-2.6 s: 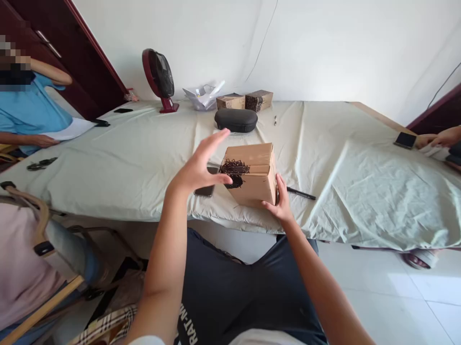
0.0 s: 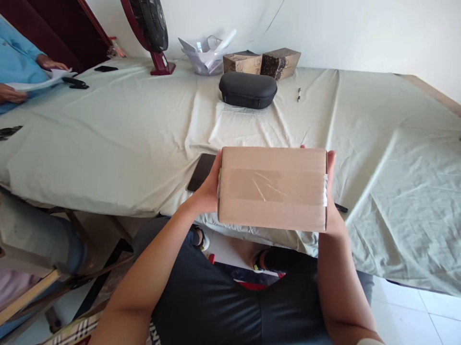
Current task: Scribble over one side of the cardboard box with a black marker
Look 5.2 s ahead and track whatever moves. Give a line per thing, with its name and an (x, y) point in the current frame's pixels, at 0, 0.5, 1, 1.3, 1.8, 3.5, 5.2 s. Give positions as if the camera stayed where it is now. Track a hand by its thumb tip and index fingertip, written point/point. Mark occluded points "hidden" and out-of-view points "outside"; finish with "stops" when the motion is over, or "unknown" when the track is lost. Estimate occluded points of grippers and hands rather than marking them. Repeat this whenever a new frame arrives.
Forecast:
cardboard box with black scribbles: (272, 188) (249, 157) (281, 173) (278, 155) (293, 168) (302, 161) (259, 178)
right hand: (283, 216)/(318, 144) (283, 208)/(318, 146) (305, 207)/(358, 142) (303, 193)/(328, 149) (322, 181)/(321, 158) (333, 195)/(300, 171) unknown

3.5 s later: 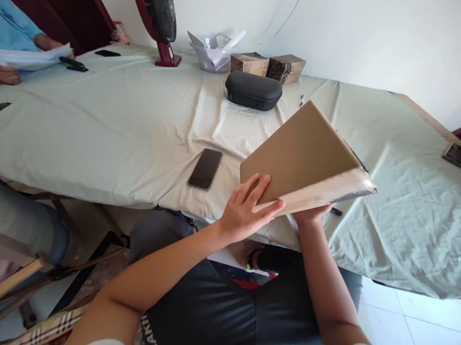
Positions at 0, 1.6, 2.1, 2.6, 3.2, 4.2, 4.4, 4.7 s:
cardboard box with black scribbles: (306, 163) (268, 174) (281, 187) (283, 187) (284, 186) (280, 184) stops
black marker: (336, 211) (336, 211) (336, 211) (365, 206) outside (352, 165) hidden hidden
left hand: (274, 213)/(285, 202) (242, 210)/(234, 176) (254, 222)/(236, 159) (254, 223)/(236, 159) (255, 221)/(237, 159) (257, 225)/(240, 160) (257, 226)/(240, 162) (254, 223)/(234, 161)

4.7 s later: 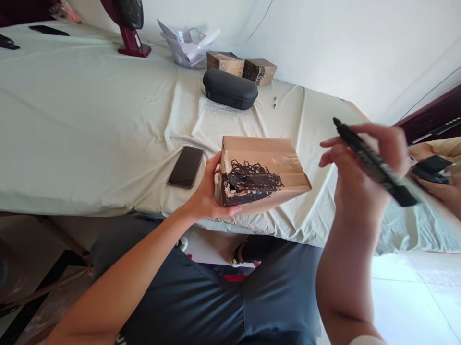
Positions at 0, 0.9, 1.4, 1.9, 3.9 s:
cardboard box with black scribbles: (262, 174) (254, 173) (254, 174) (257, 175) (256, 165)
black marker: (375, 163) (304, 190) (317, 194) stops
black smartphone: (186, 167) (186, 167) (186, 167) (186, 167) (174, 150)
left hand: (240, 214)/(219, 154) (237, 208)/(214, 152) (236, 209)/(215, 152) (236, 209)/(214, 152) (192, 151)/(166, 137)
right hand: (323, 148)/(342, 137) (301, 193)/(295, 186) (293, 188)/(288, 183) (288, 189)/(283, 184) (254, 204)/(261, 173)

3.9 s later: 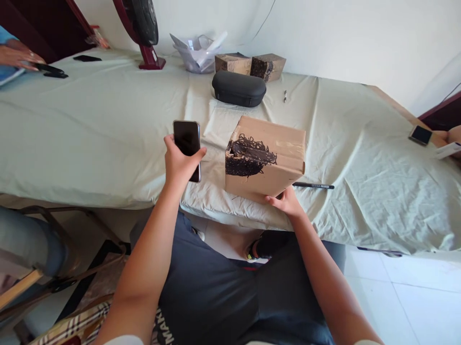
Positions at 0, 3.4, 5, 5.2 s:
cardboard box with black scribbles: (264, 159) (256, 166) (265, 159) (268, 160)
black smartphone: (188, 149) (189, 163) stops
left hand: (204, 149)/(181, 137) (232, 180)/(229, 151) (242, 198)/(231, 146) (224, 189)/(229, 135)
right hand: (264, 197)/(271, 167) (333, 172)/(286, 139) (266, 193)/(266, 165) unknown

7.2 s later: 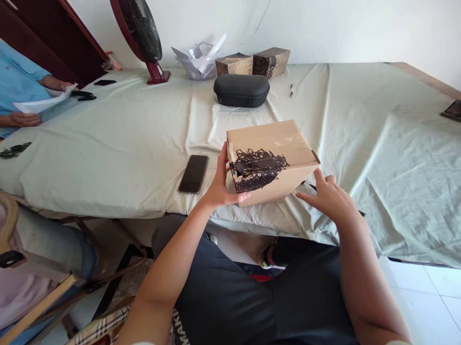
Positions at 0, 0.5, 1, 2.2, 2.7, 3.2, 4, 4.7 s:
cardboard box with black scribbles: (270, 162) (270, 163) (271, 164) (262, 164) (263, 163) (263, 164) (264, 161) (260, 160)
black marker: (333, 197) (326, 172) (368, 104) (294, 131) (293, 133) (285, 141) (341, 179) (310, 190)
right hand: (296, 190)/(313, 167) (314, 173)/(363, 156) (342, 67)/(310, 94) (250, 144)/(261, 150) (253, 146)/(258, 149) (249, 154)/(251, 152) (340, 178)/(348, 168) (309, 191)/(304, 184)

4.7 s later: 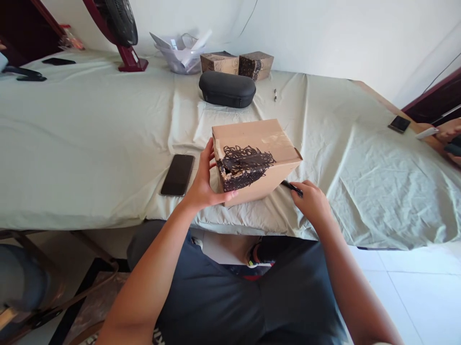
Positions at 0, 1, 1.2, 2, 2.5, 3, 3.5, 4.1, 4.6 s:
black marker: (295, 190) (301, 183) (304, 186) (309, 189) stops
right hand: (294, 190)/(289, 184) (291, 175)/(299, 190) (285, 178)/(290, 186) (283, 180)/(285, 183) (281, 179)/(281, 182) (279, 180)/(283, 185) (283, 180)/(282, 180) (280, 182)/(285, 187) (284, 182)/(281, 179)

